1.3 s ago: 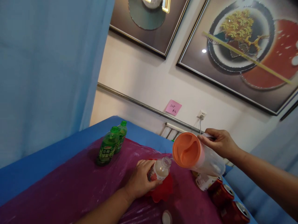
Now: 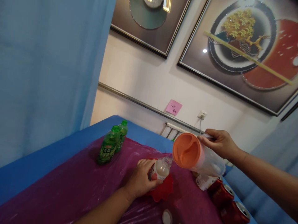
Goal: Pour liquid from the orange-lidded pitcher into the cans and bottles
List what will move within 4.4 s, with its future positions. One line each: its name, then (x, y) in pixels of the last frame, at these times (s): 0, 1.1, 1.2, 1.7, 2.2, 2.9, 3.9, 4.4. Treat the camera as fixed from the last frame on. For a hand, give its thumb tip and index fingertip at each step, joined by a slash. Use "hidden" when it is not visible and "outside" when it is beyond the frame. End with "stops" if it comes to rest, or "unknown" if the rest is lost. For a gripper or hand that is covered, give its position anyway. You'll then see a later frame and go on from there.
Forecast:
clear pitcher with orange lid: (198, 156) (197, 156) (197, 156) (197, 156) (195, 157) hidden (193, 160) (193, 160)
white bottle cap: (167, 217) (167, 217) (167, 217) (167, 217) (167, 217) (167, 217) (167, 213) (180, 173)
left hand: (161, 183)/(159, 164) (160, 184)/(159, 164) (160, 184)/(159, 164) (160, 184)/(160, 164) (161, 183)/(159, 165) (158, 173)/(156, 158) (158, 174)/(156, 158) (158, 177)/(159, 160)

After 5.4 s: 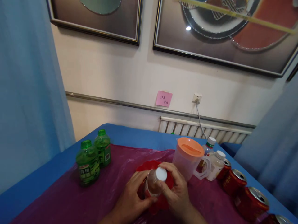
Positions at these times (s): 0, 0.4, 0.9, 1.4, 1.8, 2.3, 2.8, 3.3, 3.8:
small clear bottle with white and pink label: (153, 185) (153, 185) (153, 185) (153, 185) (153, 184) (153, 184) (153, 184) (153, 181) (219, 188)
white bottle cap: (161, 174) (162, 175) (162, 174) (161, 174) (160, 173) (161, 174) (161, 173) (154, 173) (241, 171)
left hand: (155, 198)/(154, 174) (157, 200)/(154, 174) (155, 198)/(153, 173) (154, 198)/(152, 173) (155, 196)/(153, 172) (155, 196)/(153, 172) (153, 196)/(152, 172) (152, 193)/(147, 168) (153, 188)/(151, 168)
right hand: (160, 181)/(161, 168) (159, 184)/(164, 170) (162, 182)/(163, 169) (165, 183)/(166, 164) (165, 182)/(166, 166) (162, 182)/(166, 166) (164, 183)/(165, 172) (147, 194)/(155, 160) (221, 181)/(227, 166)

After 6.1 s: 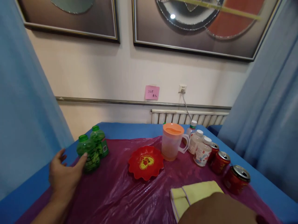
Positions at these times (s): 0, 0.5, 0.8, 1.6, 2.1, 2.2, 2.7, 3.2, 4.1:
clear pitcher with orange lid: (172, 142) (172, 142) (172, 142) (171, 142) (174, 134) (174, 132) (171, 128) stops
green plastic tea bottle: (88, 154) (87, 154) (86, 154) (144, 152) (144, 152) (144, 152) (144, 153) stops

